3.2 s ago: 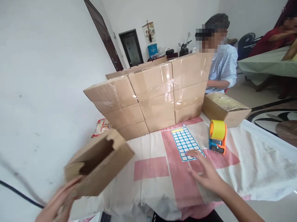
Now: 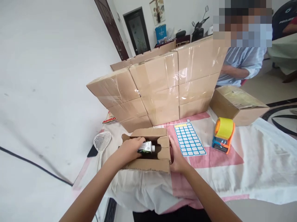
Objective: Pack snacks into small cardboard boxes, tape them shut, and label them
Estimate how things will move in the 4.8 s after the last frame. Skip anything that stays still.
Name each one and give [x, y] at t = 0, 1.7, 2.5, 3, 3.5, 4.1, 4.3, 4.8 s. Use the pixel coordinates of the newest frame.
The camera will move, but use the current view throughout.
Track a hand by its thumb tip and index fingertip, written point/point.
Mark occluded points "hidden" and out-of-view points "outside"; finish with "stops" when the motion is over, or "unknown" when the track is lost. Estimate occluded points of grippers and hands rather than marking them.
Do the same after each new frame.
orange and blue tape dispenser with yellow roll: [223, 135] [223, 135] [223, 135] [224, 134] [214, 144] [201, 163] [200, 163] [197, 165]
left hand: [139, 153]/[144, 145] [133, 156]/[123, 147] [156, 160]/[155, 149] [158, 159]/[155, 148] [160, 168]/[160, 161] [197, 188]/[199, 171] [196, 188]/[197, 168] [198, 191]/[197, 166]
right hand: [161, 166]/[168, 135] [172, 164]/[173, 134] [187, 148]/[186, 140] [223, 133]/[230, 129] [213, 140]/[211, 135] [209, 151]/[201, 153] [207, 150]/[200, 155] [204, 152]/[195, 156]

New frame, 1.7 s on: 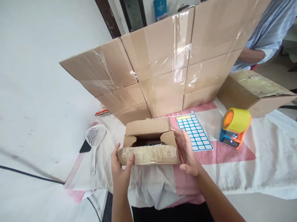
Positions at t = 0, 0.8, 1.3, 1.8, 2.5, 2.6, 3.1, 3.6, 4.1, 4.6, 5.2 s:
orange and blue tape dispenser with yellow roll: [235, 128] [235, 128] [237, 128] [228, 141] [217, 166] [216, 166] [212, 167] [207, 165] [209, 164] [208, 165] [219, 165]
left hand: [131, 154]/[119, 144] [159, 159]/[157, 146] [161, 159]/[157, 145] [165, 172]/[165, 163] [212, 197]/[216, 177] [211, 197]/[214, 173] [214, 200]/[213, 171] [209, 187]/[197, 156] [202, 200]/[208, 186] [209, 197]/[212, 201] [208, 205]/[198, 186]
right hand: [182, 168]/[181, 129] [198, 147]/[198, 137] [238, 128]/[245, 122] [231, 137]/[226, 131] [235, 154]/[219, 154] [231, 152]/[217, 156] [227, 156]/[210, 157] [217, 154]/[209, 159] [224, 155]/[213, 160] [222, 154]/[215, 163] [251, 157]/[226, 161]

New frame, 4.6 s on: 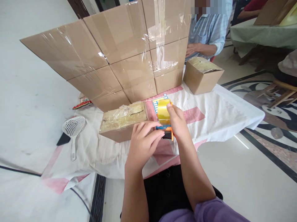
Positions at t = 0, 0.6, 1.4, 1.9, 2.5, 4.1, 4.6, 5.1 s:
orange and blue tape dispenser with yellow roll: [165, 118] [172, 116] [180, 115] [171, 120] [174, 119] hidden [169, 129] [191, 106]
strip of clear tape: hidden hidden hidden hidden [171, 146] [166, 153] [155, 147] [144, 142]
left hand: [161, 133]/[164, 135] [160, 137]/[155, 129] [173, 137]/[177, 147] [166, 146]/[170, 156] [169, 150]/[173, 162] [166, 153]/[170, 159] [157, 151]/[158, 161] [145, 146]/[150, 151]
right hand: [167, 102]/[167, 113] [182, 99]/[174, 110] [194, 99]/[186, 114] [180, 102]/[178, 116] [184, 100]/[180, 115] unknown

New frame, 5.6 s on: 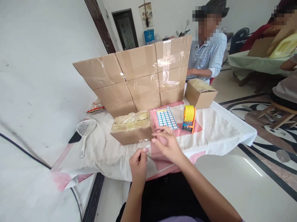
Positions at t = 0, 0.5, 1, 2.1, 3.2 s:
strip of clear tape: [148, 144] [142, 146] [126, 120] [133, 121] hidden
left hand: [145, 149]/[149, 155] [142, 149]/[145, 152] [133, 153]/[136, 158] [136, 154]/[139, 158] [136, 154]/[138, 159]
right hand: [159, 135]/[158, 132] [142, 141]/[140, 146] [129, 115]/[128, 118] [136, 117]/[136, 118] [132, 127]/[135, 127]

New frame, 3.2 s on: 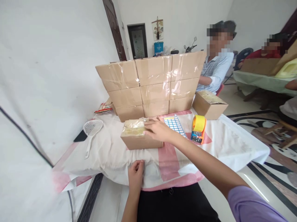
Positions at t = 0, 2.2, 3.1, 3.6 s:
left hand: [143, 160]/[144, 166] [141, 163]/[140, 172] stops
right hand: [143, 132]/[145, 132] [175, 113]/[176, 111] [173, 113]/[173, 113] [173, 113]/[173, 112]

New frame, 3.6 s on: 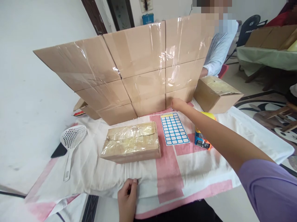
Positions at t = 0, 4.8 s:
small blue-edged label sticker: [172, 107] [156, 139]
left hand: [135, 179]/[133, 192] [118, 147]/[114, 141]
right hand: [171, 109]/[172, 107] [158, 141]/[154, 140]

